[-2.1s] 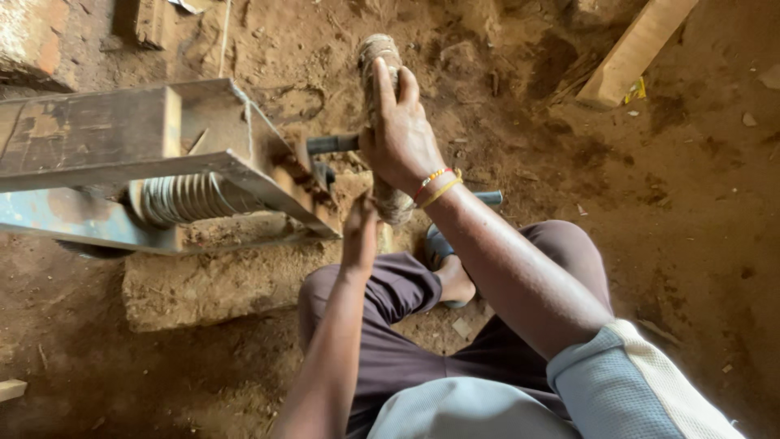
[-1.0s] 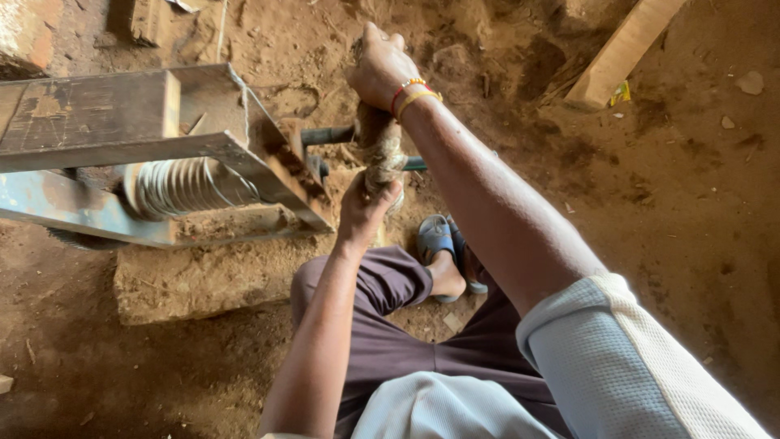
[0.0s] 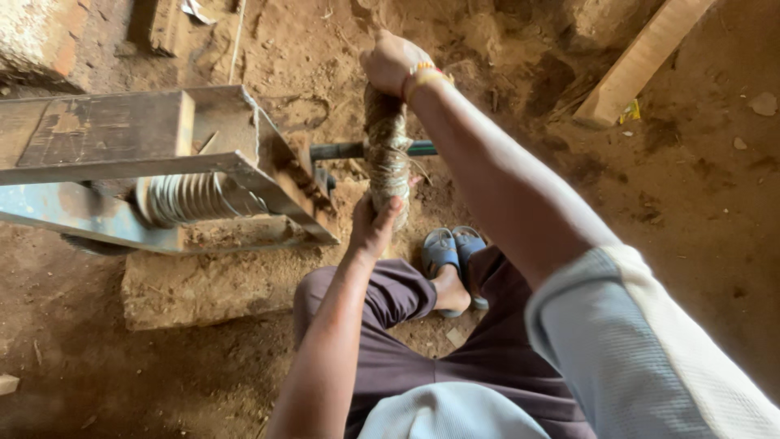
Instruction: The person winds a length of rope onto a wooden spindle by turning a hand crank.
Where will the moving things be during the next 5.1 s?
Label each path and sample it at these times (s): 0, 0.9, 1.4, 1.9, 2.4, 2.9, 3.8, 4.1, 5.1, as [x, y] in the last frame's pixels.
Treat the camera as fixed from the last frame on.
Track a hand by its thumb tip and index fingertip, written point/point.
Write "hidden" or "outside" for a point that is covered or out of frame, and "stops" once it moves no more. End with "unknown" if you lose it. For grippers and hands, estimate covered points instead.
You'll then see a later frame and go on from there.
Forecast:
left hand: [397, 202]/[402, 180] [398, 178]/[389, 168] [404, 177]/[384, 161] [402, 182]/[373, 159] [404, 216]/[386, 192] [408, 214]/[384, 186] [402, 182]/[384, 168] [406, 177]/[357, 150] [394, 118]/[362, 58]
right hand: [364, 55]/[380, 49] [402, 76]/[436, 83] [401, 66]/[430, 69] [397, 59]/[429, 63] [400, 43]/[427, 45] [401, 36]/[424, 41] [405, 36]/[424, 59] [404, 59]/[421, 65] [403, 114]/[412, 75]

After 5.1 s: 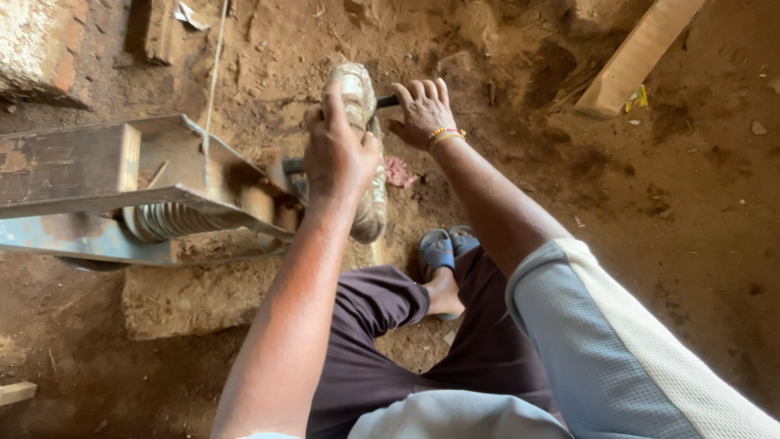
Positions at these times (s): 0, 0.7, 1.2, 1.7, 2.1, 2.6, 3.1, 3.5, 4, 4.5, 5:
left hand: [367, 135]/[328, 78] [360, 96]/[342, 70] [360, 97]/[344, 80] [365, 145]/[339, 88] [357, 143]/[345, 84] [355, 120]/[348, 72] [354, 98]/[349, 79] [355, 100]/[347, 78] [360, 105]/[343, 79] [363, 150]/[335, 99] [362, 134]/[338, 83]
right hand: [388, 125]/[395, 84] [394, 157]/[398, 125] [392, 166]/[398, 142] [393, 168]/[401, 142] [393, 174]/[402, 149] [395, 190]/[405, 165] [396, 196]/[409, 178] [397, 199]/[409, 188] [403, 203]/[411, 194] [404, 212]/[409, 202] [405, 222]/[410, 211]

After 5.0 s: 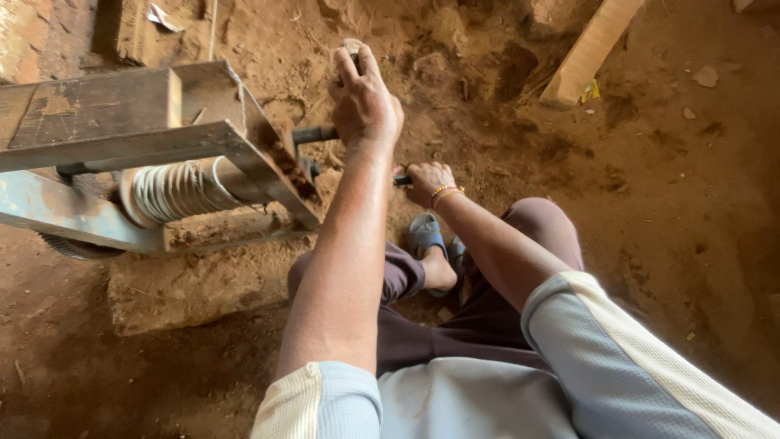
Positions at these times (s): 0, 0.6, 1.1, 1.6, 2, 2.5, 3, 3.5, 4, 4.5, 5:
rope-wrapped hand wheel with crank handle: [367, 130] [371, 130] [374, 122] [372, 122] [375, 121] [381, 123] [385, 122] [384, 114] [383, 110] [384, 110] [385, 102]
left hand: [378, 93]/[357, 43] [362, 73]/[352, 49] [370, 62]/[358, 46] [377, 64]/[355, 57] [375, 60]/[356, 39] [373, 70]/[359, 28] [374, 75]/[359, 34] [373, 59]/[356, 38] [375, 54]/[367, 46] [376, 54]/[366, 44] [382, 95]/[336, 69]
right hand: [408, 189]/[411, 179] [408, 203]/[412, 195] [409, 208]/[417, 201] [408, 207]/[415, 197] [409, 201]/[414, 196] [415, 204]/[421, 194] [424, 198]/[423, 188] [434, 188]/[421, 162] [429, 170]/[432, 152] [441, 149]/[444, 135] [443, 132]/[448, 122]

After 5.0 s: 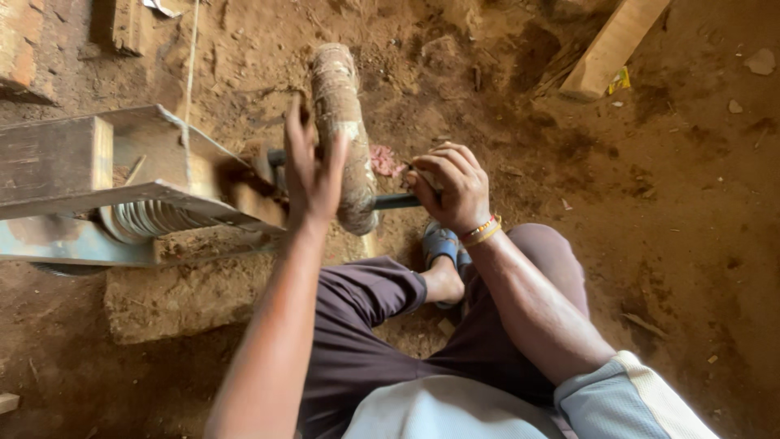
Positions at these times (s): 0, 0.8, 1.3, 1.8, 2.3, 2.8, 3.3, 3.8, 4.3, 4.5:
left hand: [339, 133]/[296, 96] [362, 220]/[355, 211] [371, 218]/[359, 201] [369, 221]/[360, 204] [359, 206]/[350, 193] [366, 202]/[343, 178] [364, 211]/[342, 184] [360, 213]/[346, 176] [355, 207]/[342, 174] [349, 200]/[337, 169]
right hand: [411, 172]/[416, 162] [433, 119]/[437, 118] [443, 72]/[444, 80] [419, 43]/[426, 53] [412, 17]/[425, 28] [411, 7]/[428, 18] unknown

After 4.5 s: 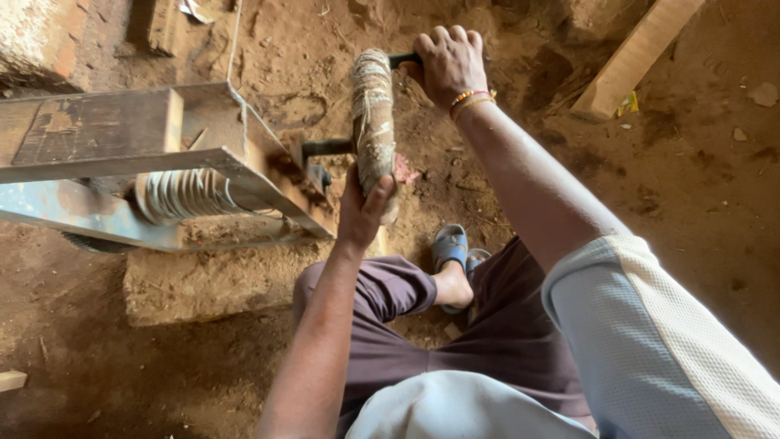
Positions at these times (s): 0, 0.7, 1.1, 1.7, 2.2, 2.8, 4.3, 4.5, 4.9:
left hand: [385, 180]/[370, 156] [405, 165]/[356, 135] [408, 150]/[357, 124] [401, 133]/[364, 76] [392, 121]/[360, 60] [391, 101]/[367, 52] [396, 68]/[373, 55] [395, 64]/[375, 56] [396, 111]/[363, 52]
right hand: [404, 64]/[422, 52] [402, 63]/[421, 59] [401, 66]/[421, 62] [401, 71]/[418, 68] [414, 96]/[415, 59] [417, 120]/[416, 76] [411, 139]/[420, 118] [410, 136]/[422, 123] [409, 141]/[420, 124]

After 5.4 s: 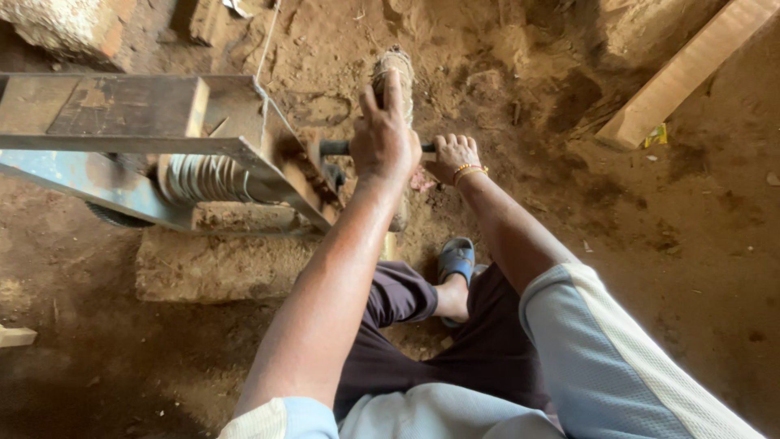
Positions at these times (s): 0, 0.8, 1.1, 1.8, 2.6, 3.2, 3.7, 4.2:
left hand: [393, 127]/[384, 67] [398, 99]/[392, 61] [399, 90]/[391, 65] [398, 80]/[389, 56] [404, 113]/[383, 63] [400, 125]/[386, 68] [398, 98]/[390, 67] [401, 97]/[389, 64]
right hand: [424, 164]/[436, 142] [422, 187]/[435, 165] [419, 189]/[436, 172] [416, 197]/[437, 190] [410, 193]/[433, 196] [410, 200]/[434, 200] [411, 205]/[435, 206] [413, 216]/[438, 216]

